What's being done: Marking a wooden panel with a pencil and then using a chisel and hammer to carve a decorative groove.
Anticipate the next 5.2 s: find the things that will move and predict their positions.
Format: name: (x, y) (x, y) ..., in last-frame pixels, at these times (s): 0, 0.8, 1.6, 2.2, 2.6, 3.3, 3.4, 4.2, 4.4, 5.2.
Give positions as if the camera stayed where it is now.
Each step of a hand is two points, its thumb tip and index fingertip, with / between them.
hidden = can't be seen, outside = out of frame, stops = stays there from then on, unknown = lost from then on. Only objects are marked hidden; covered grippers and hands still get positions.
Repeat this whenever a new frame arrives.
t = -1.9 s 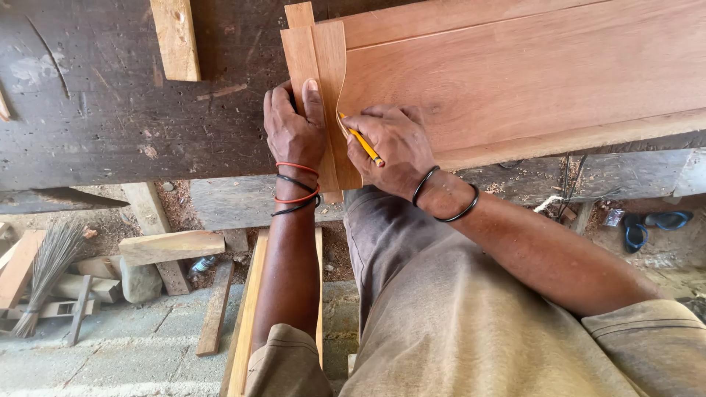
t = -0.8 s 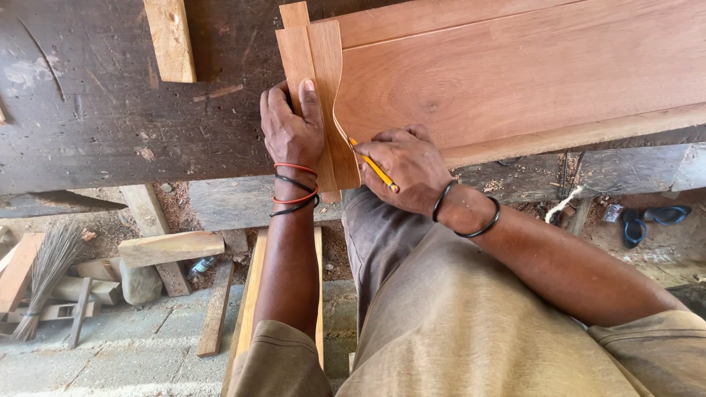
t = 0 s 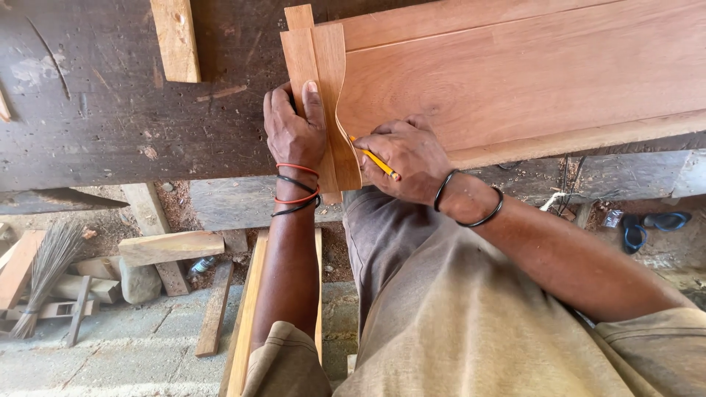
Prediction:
yellow pencil: (376, 160) (379, 81) (363, 143) (377, 168) (368, 157) (385, 186) (379, 176) (366, 100) (364, 112) (374, 149)
right hand: (364, 163)/(358, 147) (366, 82)/(360, 57) (353, 139)/(346, 115) (368, 170)/(360, 151) (360, 159)/(354, 143) (375, 187)/(369, 171) (370, 176)/(364, 157) (359, 99)/(353, 72) (357, 111)/(350, 85) (362, 150)/(353, 129)

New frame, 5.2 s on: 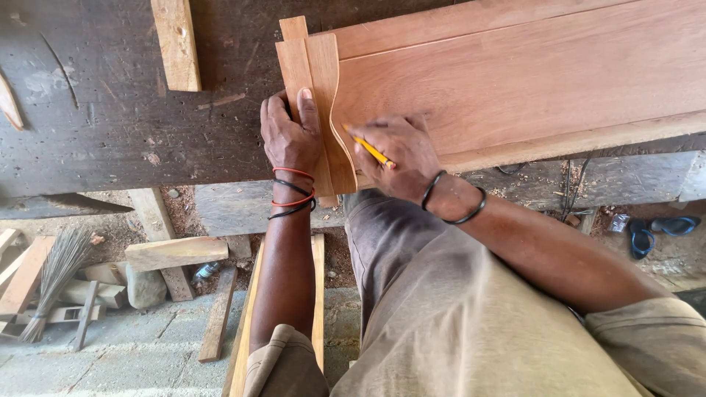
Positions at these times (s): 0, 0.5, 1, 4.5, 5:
yellow pencil: (370, 148) (369, 169) (408, 199) hidden outside
pinkish raised wooden panel: (516, 86) (516, 86) (516, 86) (551, 84) (607, 49)
left hand: (306, 92)/(292, 96) (307, 94)/(293, 98) (303, 96)/(293, 102) (412, 151)/(413, 163) (517, 116)/(470, 145)
right hand: (358, 148)/(350, 127) (362, 171)/(354, 153) (394, 202)/(390, 197) unknown

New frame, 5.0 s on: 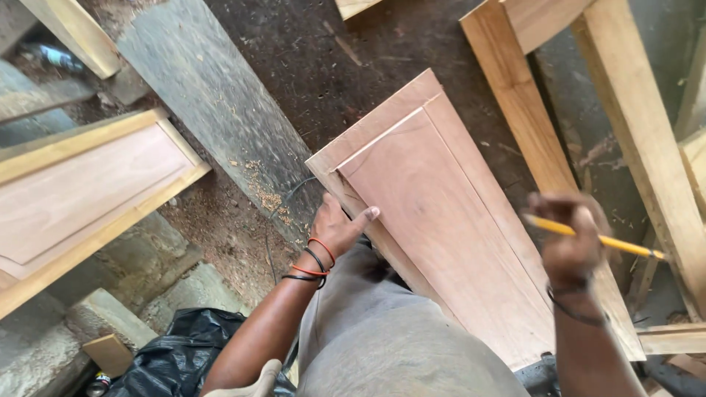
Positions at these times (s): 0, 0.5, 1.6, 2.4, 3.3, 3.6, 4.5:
yellow pencil: (596, 238) (487, 106) (472, 92) (466, 96) (457, 104) (453, 108) (409, 135)
pinkish raised wooden panel: (447, 221) (476, 209) (467, 199) stops
left hand: (375, 211)/(334, 198) (398, 219)/(354, 216) (397, 215)/(356, 212) (399, 215)/(357, 215) (400, 215)/(361, 216) (400, 217)/(358, 217) (401, 216)/(355, 214)
right hand: (584, 207)/(551, 205) (448, 120)/(448, 112) (434, 113)/(437, 106) (434, 115)/(433, 109) (425, 126)/(424, 117) (422, 126)/(421, 117) (387, 153)/(380, 149)

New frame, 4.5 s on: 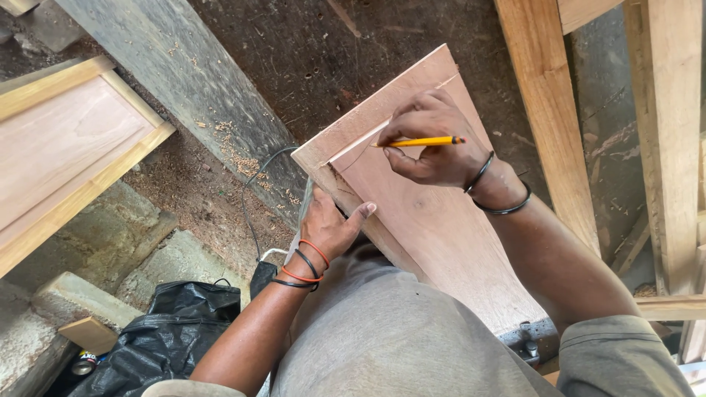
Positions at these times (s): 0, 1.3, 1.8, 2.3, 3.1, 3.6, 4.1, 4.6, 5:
yellow pencil: (420, 141) (394, 137) (410, 92) (561, 200) (490, 263) (481, 270) (491, 318) (498, 321) (481, 335)
pinkish raised wooden panel: (443, 205) (437, 211) (441, 218) (463, 257) (462, 262) (466, 274) (507, 294) (617, 340) (617, 340)
left hand: (374, 208)/(324, 189) (373, 206)/(326, 184) (371, 205)/(324, 181) (368, 210)/(332, 183) (335, 180)/(303, 155) (336, 201)/(301, 157) (350, 190)/(320, 140) (242, 119)/(257, 109) (326, 123)/(300, 100)
right hand: (390, 151)/(385, 145) (376, 154)/(375, 148) (361, 113)/(361, 101) (536, 196)/(523, 192) (470, 269)/(509, 246) (460, 273)/(499, 257) (483, 310)/(479, 308) (492, 314)/(491, 323) (476, 332)/(473, 340)

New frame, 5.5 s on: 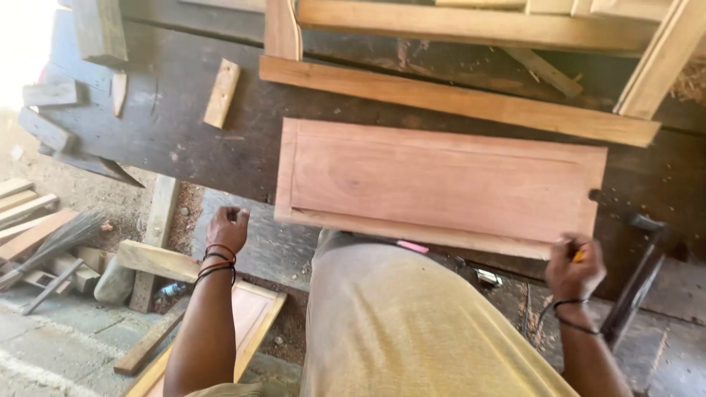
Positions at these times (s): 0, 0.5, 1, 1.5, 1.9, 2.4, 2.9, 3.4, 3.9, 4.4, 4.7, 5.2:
yellow pencil: (578, 254) (507, 263) (447, 293) (430, 281) (443, 270) (451, 279) (449, 284) (450, 283) (449, 280) stops
metal try square: hidden (236, 57) (226, 54) (206, 81) (276, 158) (274, 160) (271, 160) (268, 161) (267, 162) (266, 162) (266, 162) (263, 166)
left hand: (248, 210)/(237, 212) (259, 78)/(249, 61) (267, 59)/(253, 39) (234, 51)/(239, 49) (330, 163)/(321, 152) (346, 168)/(330, 160) (346, 167)/(332, 158) (347, 166)/(326, 161) stops
right hand: (562, 238)/(565, 237) (490, 248)/(496, 247) (437, 279)/(445, 280) (421, 271)/(428, 271) (432, 260)/(439, 260) (438, 271)/(444, 270) (436, 275)/(443, 276) (436, 274)/(442, 275) (436, 272)/(443, 272) stops

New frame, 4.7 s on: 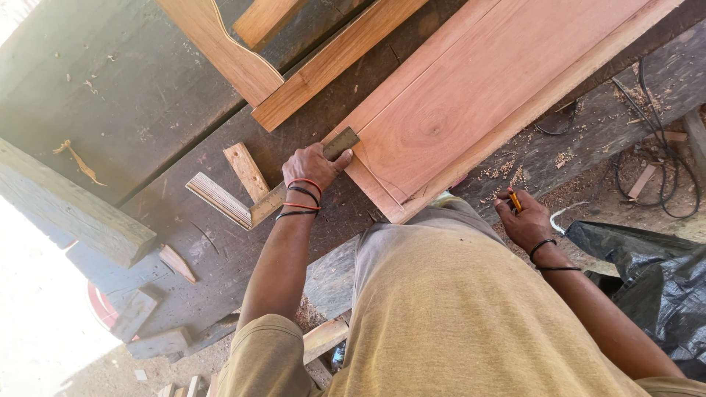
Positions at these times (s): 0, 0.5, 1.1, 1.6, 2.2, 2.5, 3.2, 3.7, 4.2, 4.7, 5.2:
yellow pencil: (514, 201) (517, 196) (525, 184) (527, 203) (531, 205) (532, 204) (529, 206) (527, 206) (526, 204) (515, 195) (501, 199)
metal try square: (272, 201) (273, 207) (304, 288) (298, 277) (299, 271) (301, 270) (301, 268) (301, 267) (299, 272) (232, 265) (227, 196)
left hand: (353, 155)/(326, 160) (351, 160)/(324, 166) (374, 235)/(348, 244) (382, 235)/(353, 239) (383, 234)/(354, 238) (384, 232)/(355, 237) (385, 232)/(356, 235) (386, 233)/(357, 237) (378, 233)/(351, 235) (264, 196)/(246, 212) (203, 131)/(191, 148)
right hand: (496, 202)/(501, 197) (499, 198)/(503, 193) (505, 189)/(509, 181) (509, 207)/(512, 202) (512, 210)/(515, 204) (513, 209)/(516, 204) (510, 210)/(513, 205) (509, 210)/(512, 206) (509, 208)/(512, 203) (499, 198)/(508, 200) (485, 199)/(492, 207)

